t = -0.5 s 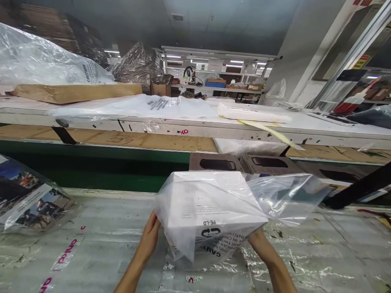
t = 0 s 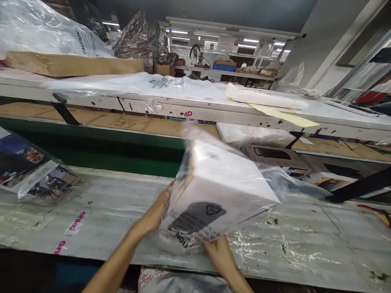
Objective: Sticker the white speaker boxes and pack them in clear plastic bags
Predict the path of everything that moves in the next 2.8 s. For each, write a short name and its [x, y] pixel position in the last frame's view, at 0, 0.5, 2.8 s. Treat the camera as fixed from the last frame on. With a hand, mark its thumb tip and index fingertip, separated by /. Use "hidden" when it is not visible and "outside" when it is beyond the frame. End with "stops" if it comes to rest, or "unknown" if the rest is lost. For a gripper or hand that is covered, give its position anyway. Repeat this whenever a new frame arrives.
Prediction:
white speaker box: [214, 191] [132, 204] outside
clear plastic bag: [220, 191] [115, 232] hidden
left hand: [171, 195]/[175, 186] [154, 112]/[149, 120] unknown
right hand: [199, 237]/[197, 230] [129, 252]/[88, 255] [151, 219]/[151, 219]

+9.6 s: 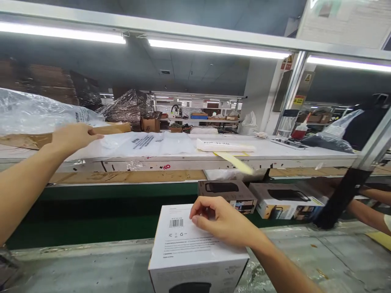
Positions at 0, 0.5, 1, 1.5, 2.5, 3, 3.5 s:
clear plastic bag: [141, 144] [139, 142] [146, 146] [129, 163] outside outside outside
left hand: [113, 128]/[94, 138] [94, 120]/[91, 122] [121, 125]/[120, 126] unknown
right hand: [196, 219]/[192, 223] [191, 218]/[193, 226] [173, 165]/[168, 150] [160, 169]/[156, 174] unknown

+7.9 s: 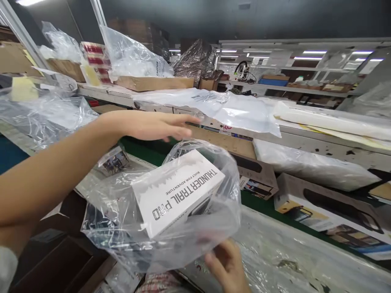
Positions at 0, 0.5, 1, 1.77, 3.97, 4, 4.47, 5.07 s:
white speaker box: [177, 195] [140, 202] outside hidden hidden hidden hidden hidden
clear plastic bag: [162, 208] [118, 211] hidden hidden hidden hidden hidden hidden
white speaker box: [257, 177] [257, 177] hidden hidden [223, 164] [223, 163] [216, 174] [246, 197]
left hand: [194, 146]/[198, 130] [132, 201]/[131, 149] unknown
right hand: [202, 247]/[198, 226] [150, 247]/[137, 225] [160, 217]/[159, 217] [164, 217]/[163, 217] [245, 175]/[249, 174] [244, 175]/[248, 174] unknown

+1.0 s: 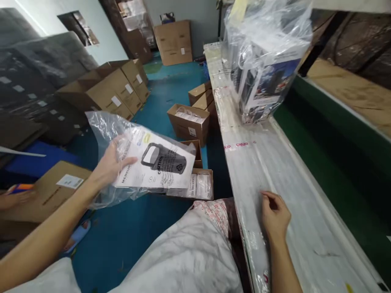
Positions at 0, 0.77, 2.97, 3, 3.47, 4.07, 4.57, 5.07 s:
right hand: [265, 195]/[261, 191] [267, 198]/[263, 195] outside outside unknown

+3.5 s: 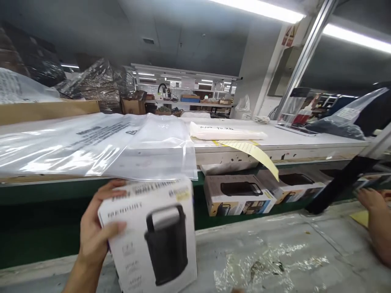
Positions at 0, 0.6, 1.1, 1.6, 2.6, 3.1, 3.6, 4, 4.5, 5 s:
white speaker box: [153, 236] [195, 245] [184, 226] stops
yellow sticker sheet: [254, 153] [254, 153] [263, 156] [241, 166] [235, 147] [230, 159] [236, 169] [235, 189] [231, 179] [232, 182]
left hand: [126, 214]/[120, 198] [183, 232]/[182, 237] [259, 160]/[244, 143] [235, 150]/[229, 147] [202, 131]/[205, 121] [207, 129]/[206, 128] [209, 146]/[220, 136] [204, 156]/[215, 143] [206, 156]/[214, 157] [209, 157]/[216, 157]

